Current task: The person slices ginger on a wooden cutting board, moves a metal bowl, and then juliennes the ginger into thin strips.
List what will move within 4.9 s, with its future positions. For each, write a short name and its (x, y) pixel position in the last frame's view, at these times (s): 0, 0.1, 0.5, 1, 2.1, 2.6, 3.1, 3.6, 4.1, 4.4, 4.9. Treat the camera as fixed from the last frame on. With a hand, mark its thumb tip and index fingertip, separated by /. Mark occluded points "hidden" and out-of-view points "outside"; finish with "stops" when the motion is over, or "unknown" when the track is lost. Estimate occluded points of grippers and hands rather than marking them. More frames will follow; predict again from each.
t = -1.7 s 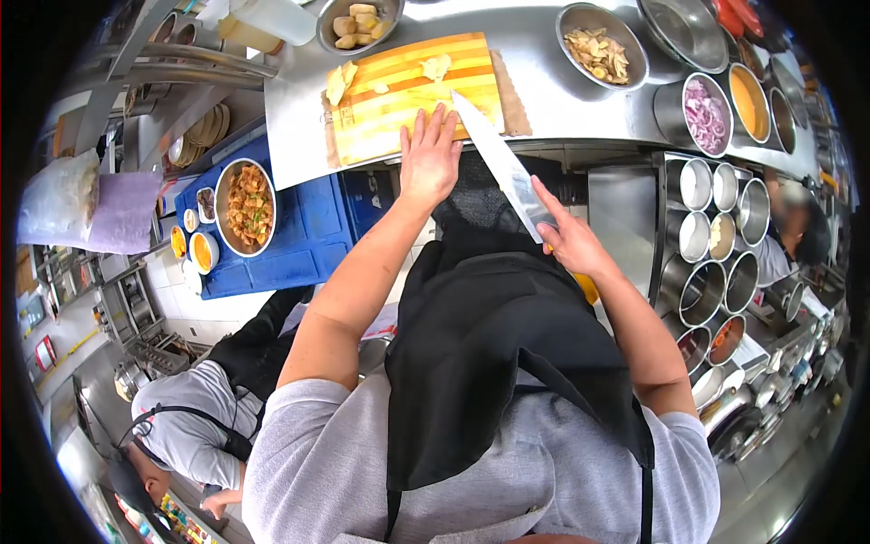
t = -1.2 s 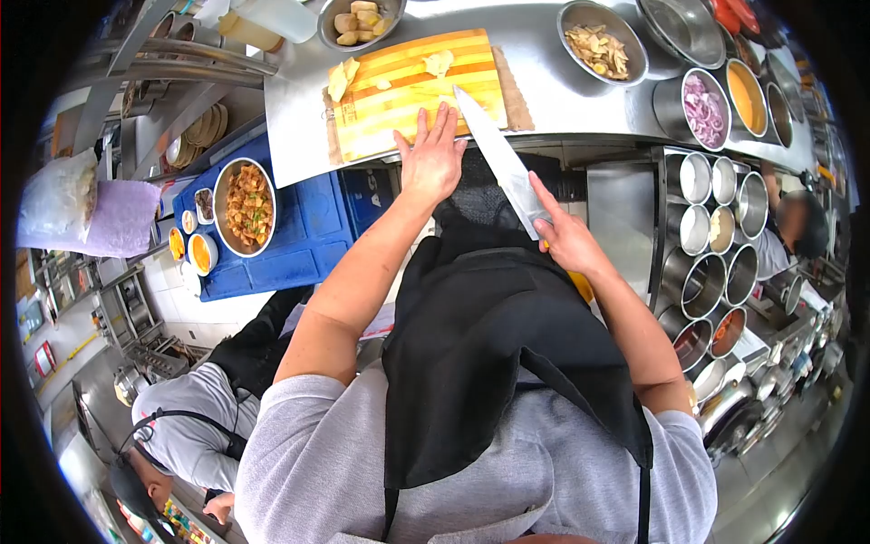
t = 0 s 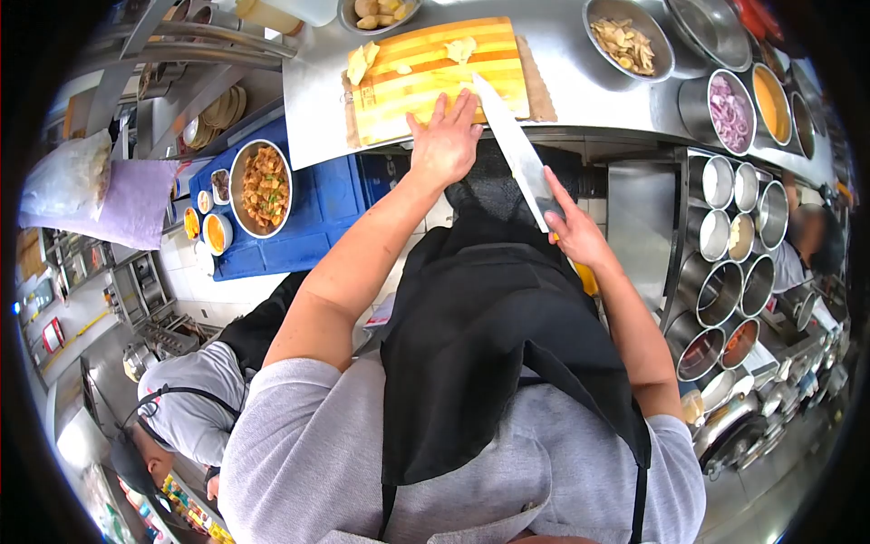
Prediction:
chef's knife with yellow handle: (525, 160) (523, 161) (526, 160) (526, 161) (521, 165) (520, 166) (516, 163) (510, 151) (510, 145) (529, 129) (550, 141)
peeled ginger piece: hidden hidden hidden hidden hidden hidden hidden (455, 107) (458, 94) (440, 104) (425, 86)
left hand: (475, 129)/(470, 97) (473, 127)/(468, 95) (470, 121)/(470, 92) (471, 126)/(468, 92) (473, 135)/(466, 101) (473, 134)/(467, 100) (476, 134)/(467, 100) (462, 118)/(452, 93) (462, 102)/(454, 84) (447, 108)/(442, 101) (433, 90)/(435, 81)
right hand: (550, 220)/(547, 169) (548, 218)/(546, 169) (552, 216)/(549, 165) (553, 212)/(548, 162) (549, 222)/(546, 171) (548, 221)/(541, 171) (541, 218)/(538, 167) (537, 196)/(533, 143) (544, 195)/(533, 141) (563, 193)/(560, 137) (577, 202)/(578, 147)

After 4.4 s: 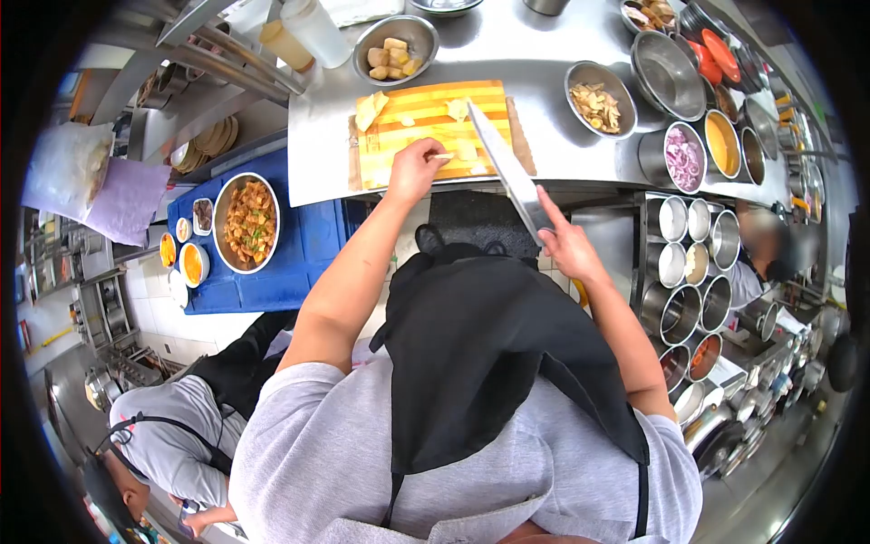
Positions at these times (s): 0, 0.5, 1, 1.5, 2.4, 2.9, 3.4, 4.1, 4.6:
chef's knife with yellow handle: (517, 182) (532, 192) (526, 185) (526, 190) (524, 206) (524, 204) (517, 199) stops
peeled ginger piece: (440, 156) (429, 139) (444, 107) (461, 148) (458, 157) (457, 154) hidden hidden hidden
left hand: (446, 161)/(442, 155) (436, 144)/(437, 135) (449, 114)/(449, 94) (459, 165)/(466, 145) (463, 163)/(467, 148) (464, 164)/(467, 148) (462, 164)/(465, 149) (459, 167)/(464, 154) (462, 178)/(459, 152)
right hand: (544, 236)/(542, 189) (555, 244)/(556, 198) (547, 243)/(552, 197) (552, 243)/(552, 197) (554, 251)/(545, 205) (553, 248)/(544, 205) (546, 243)/(538, 200) (538, 242)/(530, 199) (540, 250)/(534, 207)

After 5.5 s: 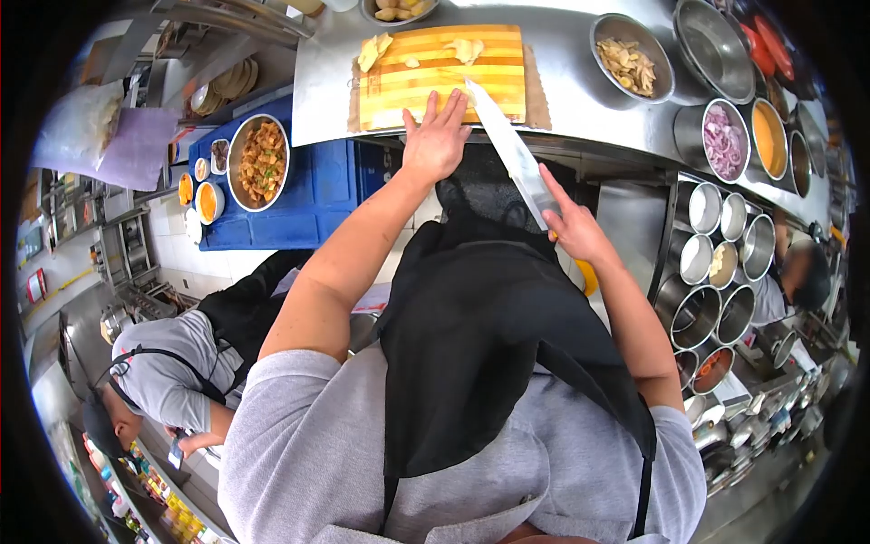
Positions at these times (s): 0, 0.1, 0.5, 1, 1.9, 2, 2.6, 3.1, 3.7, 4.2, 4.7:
chef's knife with yellow handle: (521, 163) (521, 167) (511, 151) (515, 160) (507, 150) (503, 146) (496, 139) (529, 124) (505, 156) (505, 162) (500, 164)
peeled ginger piece: hidden hidden hidden hidden hidden hidden (443, 105) (424, 106) (437, 107) (439, 109) hidden
right hand: (545, 217)/(542, 168) (545, 219)/(543, 171) (536, 204)/(533, 154) (542, 213)/(539, 166) (528, 199)/(524, 149) (522, 194)/(520, 145) (528, 195)/(521, 144) (550, 194)/(559, 144) (533, 215)/(530, 162) (529, 217)/(527, 165) (525, 216)/(520, 166)

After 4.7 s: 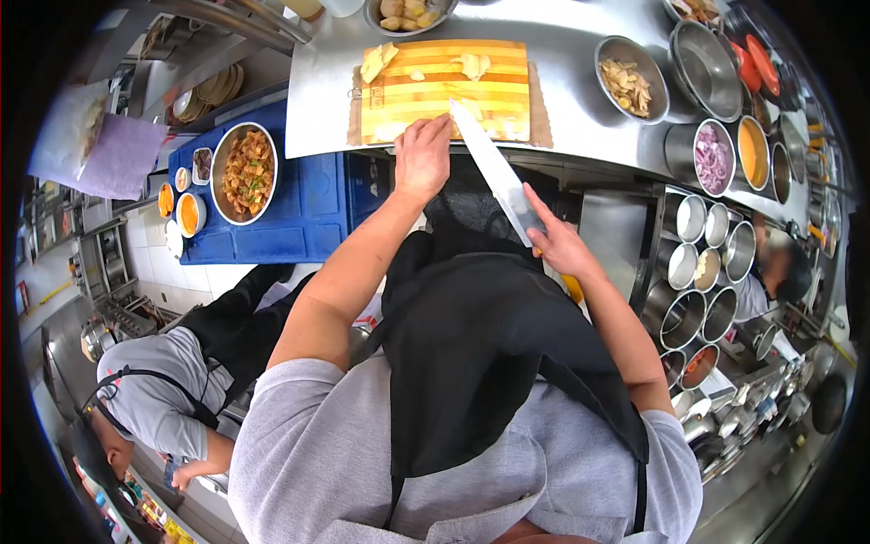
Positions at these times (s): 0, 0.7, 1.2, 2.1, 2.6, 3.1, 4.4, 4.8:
chef's knife with yellow handle: (506, 182) (502, 185) (491, 175) (481, 159) (509, 143) (542, 150) (509, 180) (508, 184)
left hand: (446, 144)/(451, 123) (441, 152)/(449, 125) (449, 154)/(451, 126) (445, 120)/(437, 110) (441, 119)/(432, 112) (456, 115)/(449, 103) (444, 111)/(438, 119) (450, 122)/(449, 112)
right hand: (530, 233)/(526, 184) (525, 237)/(522, 188) (514, 226)/(511, 178) (509, 211)/(507, 162) (529, 202)/(536, 154) (546, 204)/(562, 158) (531, 230)/(530, 180) (529, 237)/(528, 187)

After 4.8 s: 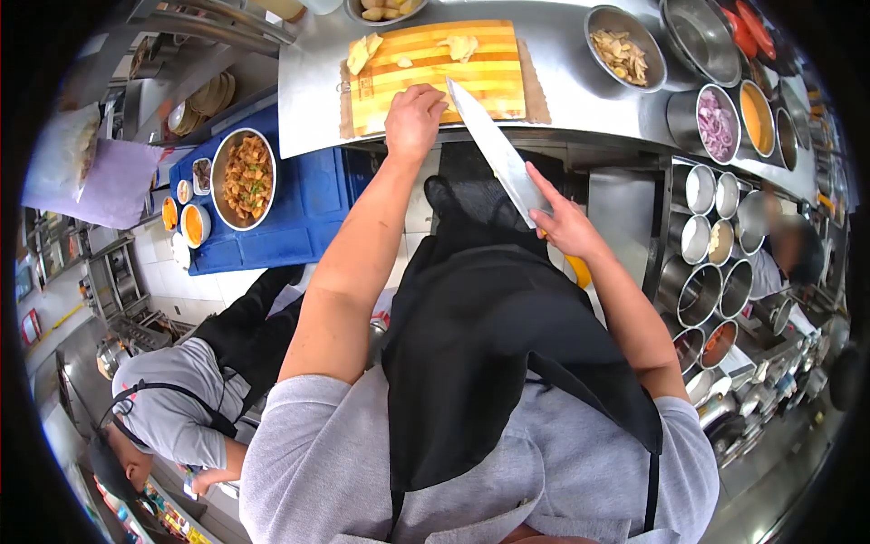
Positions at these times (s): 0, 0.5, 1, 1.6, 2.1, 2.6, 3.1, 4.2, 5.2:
chef's knife with yellow handle: (507, 163) (503, 166) (500, 164) (494, 156) (491, 156) (483, 145) (470, 134) (510, 155) (501, 153)
left hand: (442, 106)/(440, 96) (442, 105)/(438, 99) (443, 107)/(440, 101) (439, 104)/(437, 99) (443, 100)/(414, 76) (443, 101)/(413, 76) (441, 99)/(413, 77) (441, 73)/(436, 63) (442, 105)/(435, 94)
right hand: (533, 217)/(528, 165) (525, 220)/(523, 170) (524, 220)/(523, 170) (515, 212)/(515, 162) (513, 213)/(512, 164) (507, 198)/(505, 148) (495, 186)/(491, 135) (541, 209)/(537, 158) (530, 207)/(526, 158)

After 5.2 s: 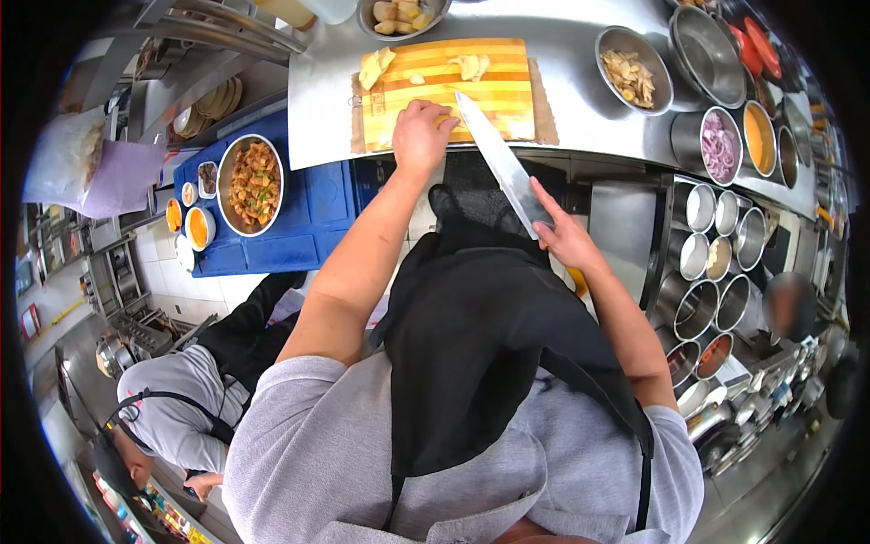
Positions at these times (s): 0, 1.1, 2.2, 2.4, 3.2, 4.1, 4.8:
chef's knife with yellow handle: (510, 174) (508, 173) (507, 178) (502, 170) (540, 157) (579, 128) (607, 135)
left hand: (453, 124)/(446, 112) (457, 119)/(432, 96) (456, 119)/(428, 91) (456, 120)/(427, 91) (450, 117)/(432, 100) (459, 111)/(463, 92) outside
right hand: (536, 227)/(534, 179) (530, 229)/(528, 181) (532, 231)/(528, 182) (529, 224)/(523, 176) (566, 221)/(569, 166) (597, 184)/(610, 140) (627, 183)/(626, 144)

